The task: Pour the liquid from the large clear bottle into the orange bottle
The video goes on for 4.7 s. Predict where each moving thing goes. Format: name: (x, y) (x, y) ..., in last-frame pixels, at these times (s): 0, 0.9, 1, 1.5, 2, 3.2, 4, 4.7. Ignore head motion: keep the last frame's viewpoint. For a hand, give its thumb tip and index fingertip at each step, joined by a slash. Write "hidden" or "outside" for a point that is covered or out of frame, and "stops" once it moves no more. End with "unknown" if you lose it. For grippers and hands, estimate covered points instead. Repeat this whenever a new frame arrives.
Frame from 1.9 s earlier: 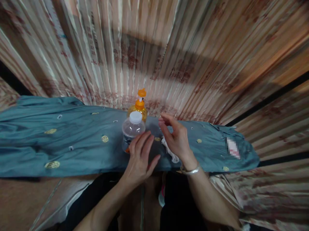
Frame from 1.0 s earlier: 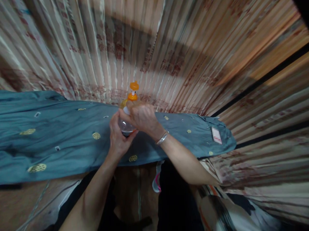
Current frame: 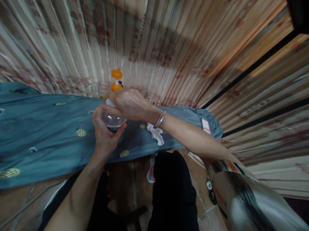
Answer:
white bottle cap: (111, 103) (112, 104) (111, 104) (109, 105) (109, 105) (104, 97) (176, 132) hidden
left hand: (128, 127)/(103, 107) (127, 124)/(105, 109) (127, 124)/(104, 109) (127, 124)/(106, 108) (127, 124)/(104, 109) (127, 125)/(106, 108) (126, 126)/(102, 106) (126, 128)/(95, 108)
right hand: (94, 106)/(110, 99) (115, 113)/(111, 108) (111, 113)/(113, 109) (116, 112)/(109, 106) (115, 113)/(108, 104) (115, 103)/(111, 102) (172, 129)/(174, 128) (162, 128)/(163, 126)

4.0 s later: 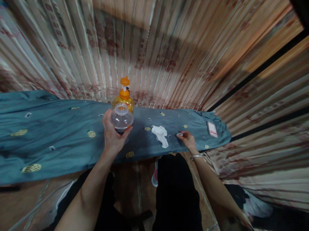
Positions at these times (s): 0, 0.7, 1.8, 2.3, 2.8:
white tissue: (160, 135) (160, 135) (163, 129) (166, 127) (166, 127)
left hand: (132, 128)/(111, 110) (132, 130)/(105, 111) (132, 131)/(104, 112) (130, 131)/(102, 114) (130, 133)/(103, 116)
right hand: (177, 132)/(179, 131) (167, 130)/(168, 129) (158, 132)/(158, 127) (130, 110)/(134, 100) (120, 96)/(123, 93)

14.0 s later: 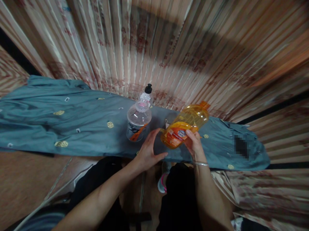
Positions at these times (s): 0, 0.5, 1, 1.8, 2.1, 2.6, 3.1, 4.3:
large clear plastic bottle: (139, 122) (139, 122) (138, 121) (143, 120) (148, 122) (156, 124) (170, 124) (154, 116)
left hand: (166, 154)/(162, 133) (139, 140)/(136, 143) (139, 132)/(131, 122) (145, 135)/(139, 127) (150, 139)/(143, 128) (159, 147)/(151, 132) unknown
right hand: (183, 130)/(181, 127) (181, 126)/(185, 123) (178, 127)/(183, 123) (178, 128)/(184, 123) (180, 128)/(189, 121) (157, 143)/(173, 120) (155, 135)/(167, 125) (179, 125)/(190, 119)

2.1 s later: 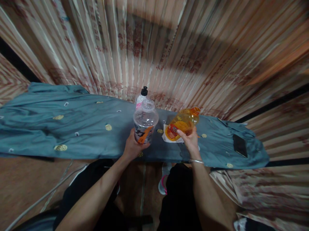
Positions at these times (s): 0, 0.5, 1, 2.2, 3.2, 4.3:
large clear plastic bottle: (145, 124) (153, 125) (166, 125) (151, 117) (148, 120) (146, 121)
left hand: (148, 140)/(141, 130) (157, 148)/(148, 133) unknown
right hand: (177, 129)/(186, 122) (153, 144)/(168, 121) (152, 136)/(163, 126) (176, 125)/(187, 120) (174, 125)/(184, 116) (176, 123)/(185, 114)

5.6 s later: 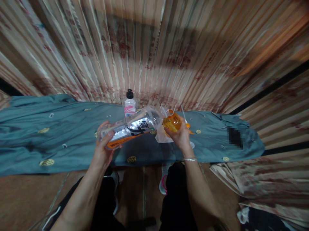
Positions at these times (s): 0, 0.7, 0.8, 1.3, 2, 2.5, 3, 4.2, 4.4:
left hand: (115, 131)/(109, 124) (117, 136)/(110, 123) (117, 137)/(110, 123) (122, 140)/(113, 125) (122, 139)/(112, 124) (121, 138)/(109, 120) (121, 138)/(103, 117) (119, 140)/(104, 121) (119, 140)/(105, 123)

